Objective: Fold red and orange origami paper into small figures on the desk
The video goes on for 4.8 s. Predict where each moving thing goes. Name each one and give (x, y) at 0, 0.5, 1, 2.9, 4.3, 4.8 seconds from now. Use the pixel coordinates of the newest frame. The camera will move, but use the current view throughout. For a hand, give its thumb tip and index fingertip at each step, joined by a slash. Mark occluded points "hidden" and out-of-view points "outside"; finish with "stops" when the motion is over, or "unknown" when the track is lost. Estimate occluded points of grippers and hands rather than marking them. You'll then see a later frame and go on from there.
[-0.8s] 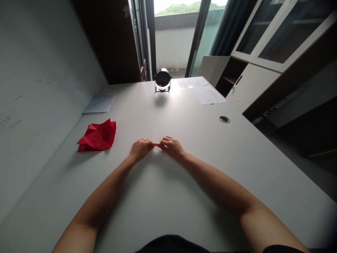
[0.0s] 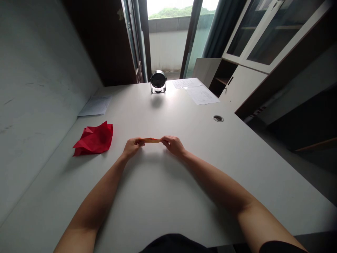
orange origami figure: (151, 141) (192, 117) (196, 118) (200, 116) stops
red origami paper: (95, 138) (95, 138) (95, 138) (92, 138) (150, 136) (161, 133)
left hand: (145, 141)/(146, 142) (144, 141)/(145, 142) (144, 141)/(146, 142) (111, 137)/(99, 131) (136, 139)/(144, 137) (148, 144)/(149, 137)
right hand: (162, 141)/(161, 142) (196, 122)/(196, 123) (198, 123)/(201, 121) (195, 120)/(193, 118) (165, 140)/(163, 138) (171, 128)/(169, 126)

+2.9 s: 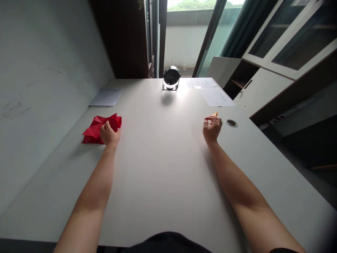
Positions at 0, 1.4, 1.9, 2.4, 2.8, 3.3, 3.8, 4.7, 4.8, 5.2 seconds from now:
red origami paper: (102, 128) (159, 132) (171, 130) (166, 136) (165, 138) (162, 140) (162, 139) (163, 140) (163, 140) (168, 141)
left hand: (119, 129)/(108, 121) (144, 134)/(152, 133) (157, 140)/(158, 134) (158, 137)/(158, 135) (152, 135)/(154, 133) (149, 134)/(149, 137) (152, 137)/(149, 125) (154, 139)/(151, 128) (154, 140)/(152, 127) (156, 142)/(162, 138)
right hand: (207, 122)/(205, 120) (173, 138)/(171, 136) (181, 127)/(180, 125) (179, 127)/(178, 128) (180, 130)/(177, 129) (175, 133)/(175, 135) (173, 137)/(171, 129) (174, 135)/(172, 135) stops

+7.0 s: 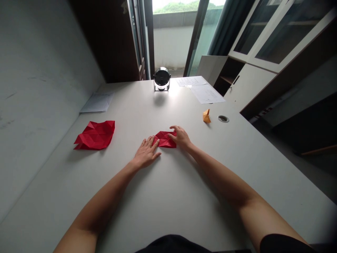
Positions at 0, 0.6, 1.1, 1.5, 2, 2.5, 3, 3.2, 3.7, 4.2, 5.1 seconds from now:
red origami paper: (165, 139) (163, 134) (163, 135) (156, 139) (157, 139) (158, 138) (159, 138) stops
left hand: (161, 153)/(160, 140) (157, 147)/(157, 140) (152, 140)/(154, 139) (148, 136)/(153, 131) (154, 143)/(155, 140) (155, 141)/(154, 143) (155, 143)/(158, 139) (156, 144)/(161, 141) stops
right hand: (169, 134)/(170, 129) (170, 133)/(173, 122) (173, 131)/(173, 131) (166, 144)/(160, 145) (165, 147)/(160, 145) (167, 139)/(168, 142) (168, 139)/(170, 139) (168, 139)/(170, 139) (166, 141)/(170, 137) (171, 141)/(174, 141) (171, 140)/(166, 136)

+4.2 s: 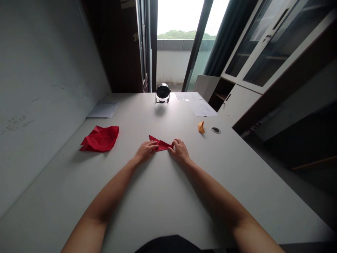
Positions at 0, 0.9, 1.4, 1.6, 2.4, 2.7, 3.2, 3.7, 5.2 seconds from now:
red origami paper: (161, 145) (160, 144) (158, 142) (158, 139) (157, 137) (158, 138) (161, 140) (163, 139) (163, 145)
left hand: (156, 150)/(160, 147) (157, 151)/(160, 146) (156, 150)/(158, 144) (157, 147)/(158, 140) (157, 150)/(157, 140) (157, 152)/(160, 143) (156, 151)/(160, 148) (155, 150)/(159, 144) (161, 146)/(164, 145)
right hand: (170, 147)/(172, 147) (169, 146)/(165, 142) (164, 153)/(162, 144) (164, 148)/(164, 139) (163, 148)/(159, 140) (163, 146)/(162, 139) (167, 141)/(168, 134) (167, 141)/(168, 142) (166, 143)/(165, 142)

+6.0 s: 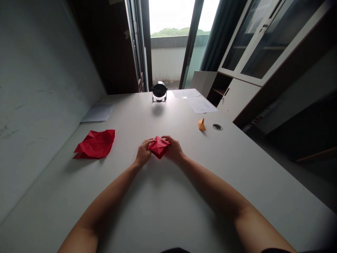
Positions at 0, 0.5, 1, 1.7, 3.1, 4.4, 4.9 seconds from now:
left hand: (152, 148)/(157, 141) (150, 149)/(156, 145) (155, 155)/(155, 144) (156, 152)/(160, 146) (156, 148)/(160, 139) (156, 156)/(160, 149) (156, 157)/(160, 149)
right hand: (165, 144)/(161, 139) (162, 150)/(155, 147) (161, 153)/(157, 145) (164, 147)/(161, 145) (164, 148)/(160, 142) (164, 147)/(160, 143) (160, 144)/(158, 138)

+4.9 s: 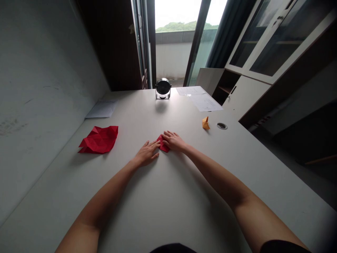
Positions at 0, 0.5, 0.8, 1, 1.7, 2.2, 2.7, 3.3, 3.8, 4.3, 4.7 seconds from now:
left hand: (159, 154)/(162, 146) (159, 154)/(162, 147) (157, 153)/(161, 144) (157, 151)/(160, 146) (153, 146)/(156, 141) (159, 152)/(163, 145) (158, 151)/(162, 146) (156, 149)/(161, 147) (156, 150)/(163, 148) (157, 150)/(160, 143) (157, 152)/(161, 144)
right hand: (163, 142)/(161, 136) (176, 148)/(173, 141) (171, 146)/(168, 141) (170, 145)/(166, 144) (164, 141)/(166, 142) (166, 139)/(167, 140) (164, 143)/(165, 142) (163, 143)/(165, 140) (165, 140)/(168, 139) (163, 143)/(167, 138) (169, 138)/(172, 138)

